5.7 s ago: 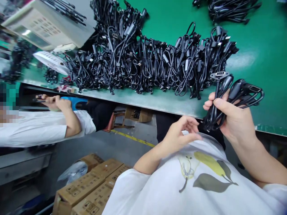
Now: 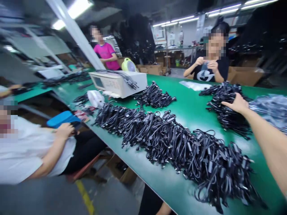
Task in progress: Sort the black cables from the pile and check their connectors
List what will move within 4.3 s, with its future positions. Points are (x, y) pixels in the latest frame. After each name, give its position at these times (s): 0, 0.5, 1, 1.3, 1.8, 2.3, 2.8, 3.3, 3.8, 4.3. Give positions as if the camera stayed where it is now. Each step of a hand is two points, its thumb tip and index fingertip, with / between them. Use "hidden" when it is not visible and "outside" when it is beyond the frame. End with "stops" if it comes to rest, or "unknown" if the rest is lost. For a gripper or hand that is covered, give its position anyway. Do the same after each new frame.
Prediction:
coiled black USB cable: hidden hidden (252, 179) (247, 167) outside outside outside outside outside outside
right hand: (221, 101)/(235, 93) (243, 112)/(245, 108) (251, 195)/(244, 181) (257, 175)/(248, 159) outside outside outside outside outside outside

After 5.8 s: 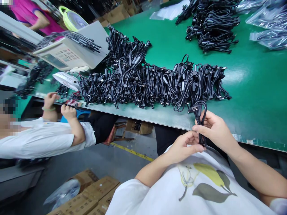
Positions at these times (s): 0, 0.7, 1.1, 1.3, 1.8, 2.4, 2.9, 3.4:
coiled black USB cable: (200, 122) (200, 123) (240, 103) (223, 89) (268, 105) (216, 142) (211, 134) (213, 123)
coiled black USB cable: hidden hidden hidden hidden (246, 94) (196, 126) (194, 125) (202, 131)
left hand: (208, 150)/(201, 143) (207, 148)/(200, 142) (201, 144)/(201, 137) (207, 149)/(208, 144) (203, 137)/(202, 132) (192, 122)/(186, 120) (190, 120)/(189, 117) (196, 128)/(192, 118)
right hand: (191, 126)/(197, 123) (191, 125)/(196, 122) (224, 101)/(225, 102) (220, 92)/(225, 93) (250, 107)/(252, 104) (208, 142)/(202, 132) (197, 140)/(197, 131) (199, 131)/(202, 128)

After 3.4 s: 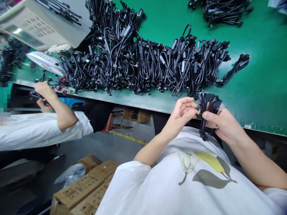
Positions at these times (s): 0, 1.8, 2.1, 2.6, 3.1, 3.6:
coiled black USB cable: (216, 107) (246, 127) (247, 127) (249, 125) (236, 166) (237, 168)
coiled black USB cable: (203, 116) (225, 118) (225, 111) (227, 120) (214, 140) (214, 141)
left hand: (197, 112)/(193, 102) (205, 133)/(206, 124) (205, 137)/(203, 118) (193, 119)/(188, 113) (189, 116)/(189, 117) (189, 115)/(189, 117)
right hand: (200, 116)/(203, 114) (206, 129)/(218, 122) unknown

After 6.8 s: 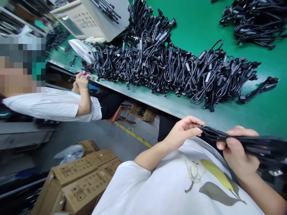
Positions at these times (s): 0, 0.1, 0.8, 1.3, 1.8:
coiled black USB cable: hidden (246, 134) (190, 119) (191, 130) (189, 129)
coiled black USB cable: (229, 139) (223, 132) (175, 124) (164, 117) (163, 117)
left hand: (204, 131)/(202, 125) (194, 134)/(195, 132) (184, 140)/(181, 137) (173, 122)/(171, 128) (172, 123)/(172, 127)

